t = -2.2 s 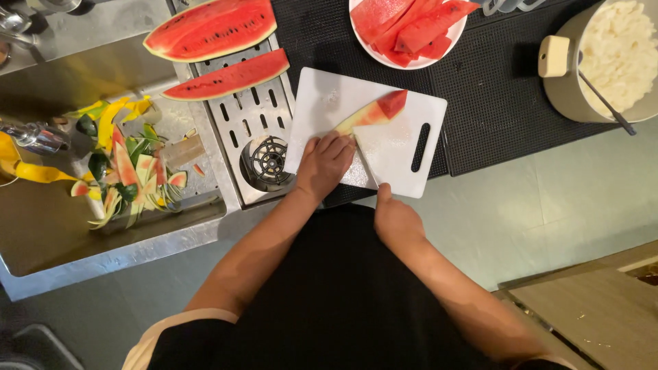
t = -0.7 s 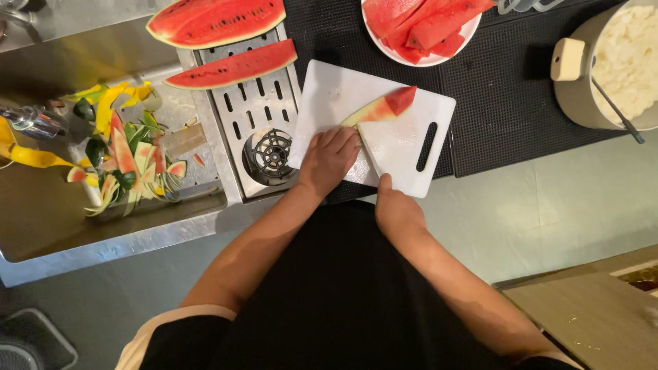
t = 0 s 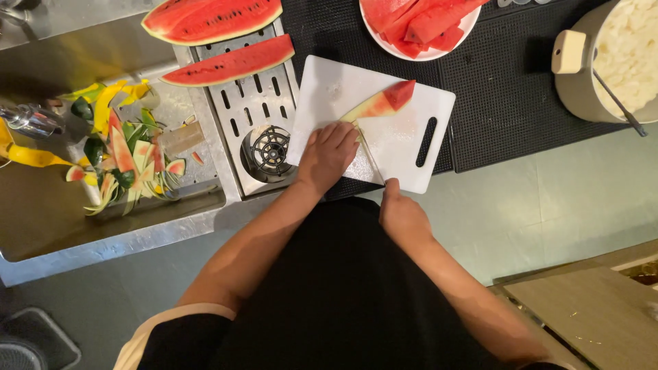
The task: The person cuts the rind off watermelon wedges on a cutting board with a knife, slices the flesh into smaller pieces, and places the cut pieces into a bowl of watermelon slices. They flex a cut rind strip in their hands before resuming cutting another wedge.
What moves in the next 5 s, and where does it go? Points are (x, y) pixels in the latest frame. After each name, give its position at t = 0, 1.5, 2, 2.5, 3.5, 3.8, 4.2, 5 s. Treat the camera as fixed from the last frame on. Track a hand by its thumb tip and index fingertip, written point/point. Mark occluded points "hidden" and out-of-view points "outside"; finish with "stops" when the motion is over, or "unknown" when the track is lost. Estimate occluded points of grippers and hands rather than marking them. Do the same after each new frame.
kitchen knife with black handle: (373, 164) (379, 159) (388, 163) (412, 167) (208, 184) (228, 176) (448, 156) (449, 122)
slit watermelon rind strip with red tip: (367, 108) (366, 107) (368, 109) (380, 124) (380, 124) (380, 124) (380, 124) (356, 126)
left hand: (357, 147)/(356, 133) (357, 148)/(355, 132) (360, 146)/(356, 135) (357, 116)/(358, 115) (154, 195)/(96, 186) (102, 204)/(80, 201) (236, 167)/(230, 154) (314, 174)/(312, 161)
right hand: (390, 199)/(394, 189) (399, 195)/(400, 185) (407, 200)/(408, 188) (432, 199)/(438, 190) (215, 205)/(208, 191) (251, 195)/(238, 176) (427, 192)/(450, 188) (388, 105)/(411, 87)

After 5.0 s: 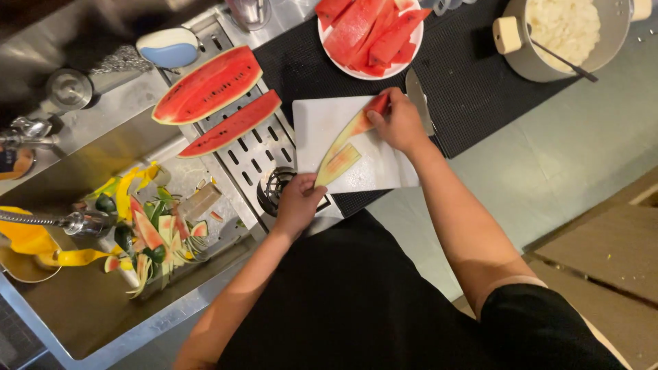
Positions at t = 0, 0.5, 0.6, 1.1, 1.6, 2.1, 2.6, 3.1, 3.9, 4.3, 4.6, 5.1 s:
slit watermelon rind strip with red tip: (347, 141) (353, 137) (354, 131) (346, 134) (378, 142) (366, 144) (366, 145) (380, 137) (391, 140) (380, 141) (374, 143) (373, 138)
left hand: (325, 190)/(320, 180) (339, 165)/(331, 142) (340, 159)/(324, 133) (334, 143)/(317, 118) (406, 152)/(404, 128) (374, 129)/(371, 120) (370, 124)/(375, 127) (395, 131)/(394, 140) (397, 120)/(386, 136) (379, 112)/(372, 116) (361, 109)/(359, 112) (355, 105)/(362, 109)
right hand: (369, 114)/(383, 95) (384, 140)/(394, 140) (389, 137)/(398, 137) (388, 135)/(392, 132) (384, 157)/(386, 140) (385, 153)/(383, 139) (383, 157)/(378, 133) (373, 156)/(379, 116) (398, 149)/(408, 139) (398, 151)/(402, 139) (403, 157)/(392, 149) (409, 136)/(390, 133)

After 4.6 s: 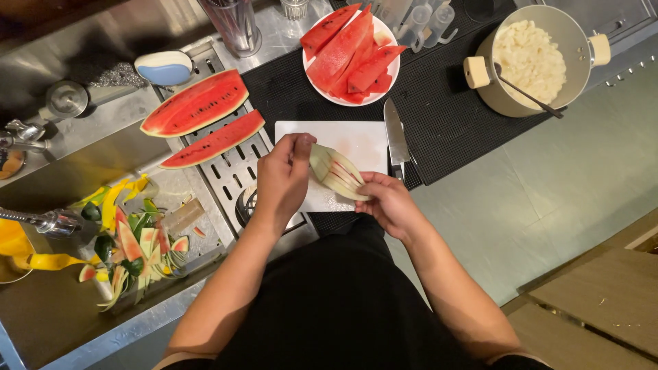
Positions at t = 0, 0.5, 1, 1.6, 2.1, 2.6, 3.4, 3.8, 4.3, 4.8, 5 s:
slit watermelon rind strip with red tip: (335, 171) (334, 166) (339, 170) (360, 176) (363, 175) (359, 169) (359, 180) (360, 186) (363, 189) stops
left hand: (309, 139)/(312, 142) (304, 136)/(316, 139) (309, 157)/(322, 154) (338, 172)/(343, 167) (332, 189)/(338, 180) (333, 173)/(344, 154) (345, 207)/(343, 195) (340, 209)/(343, 200) (346, 215)/(347, 205) (353, 199)/(340, 175) (355, 190)/(335, 183)
right hand: (361, 186)/(353, 178) (367, 167)/(351, 162) (357, 186)/(365, 171) (358, 176)/(341, 175) (358, 170)/(353, 165) (361, 171)/(349, 166) (365, 188)/(356, 191) (359, 198)/(353, 191) (366, 195)/(361, 193) (363, 198)/(362, 187) (360, 196)/(360, 185)

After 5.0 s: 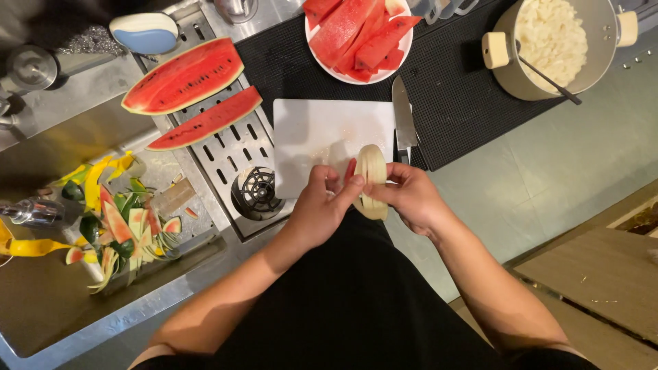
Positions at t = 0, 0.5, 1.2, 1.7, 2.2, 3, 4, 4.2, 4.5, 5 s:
slit watermelon rind strip with red tip: (370, 182) (373, 186) (371, 189) (371, 191) (372, 193) (372, 197) stops
left hand: (363, 182)/(341, 173) (379, 228)/(362, 192) (376, 236)/(361, 190) (377, 236)/(366, 194) (374, 240)/(368, 200) (373, 242)/(360, 198) (372, 242)/(351, 191) (368, 226)/(352, 190) (367, 219)/(353, 190) (365, 218)/(355, 193)
right hand: (367, 188)/(367, 175) (376, 173)/(373, 173) (373, 182)/(369, 164) (375, 185)/(373, 163) (378, 194)/(371, 174) (376, 207)/(366, 191) (367, 204)/(362, 188) stops

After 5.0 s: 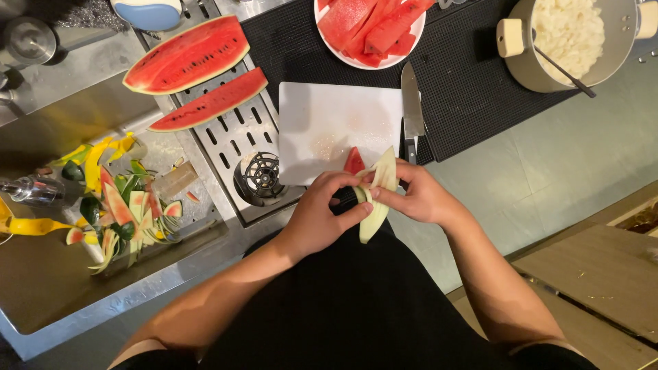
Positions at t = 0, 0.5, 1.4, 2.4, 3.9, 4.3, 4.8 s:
slit watermelon rind strip with red tip: (376, 192) (376, 192) (374, 185) (373, 175) (376, 195) stops
left hand: (368, 209)/(358, 183) (356, 180)/(365, 170) (356, 184)/(373, 168) (356, 178)/(368, 163) (360, 195)/(370, 182) stops
right hand: (371, 193)/(365, 181) (374, 195)/(366, 176) (383, 177)/(373, 171) (384, 161)/(375, 158) (382, 188)/(372, 182) (383, 194)/(371, 185) (381, 192)/(373, 190)

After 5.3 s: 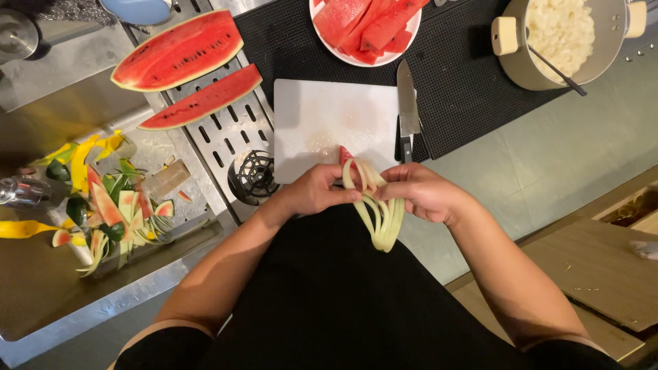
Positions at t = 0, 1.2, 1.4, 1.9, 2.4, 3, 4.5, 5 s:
slit watermelon rind strip with red tip: (375, 201) (373, 201) (372, 200) (372, 199) (374, 188) (374, 195) (373, 199) (371, 199)
left hand: (359, 198)/(368, 187) (356, 198)/(367, 186) (354, 197)/(365, 184) (354, 200)/(366, 185) (358, 188)/(368, 171) (357, 192)/(368, 177) (355, 200)/(367, 181) (345, 199)/(366, 181)
right hand: (378, 193)/(372, 189) (380, 200)/(373, 191) (379, 193)/(373, 185) (384, 186)/(373, 180) (383, 178)/(372, 166) (385, 179)/(377, 174) (370, 196)/(365, 191) (370, 194)/(364, 189)

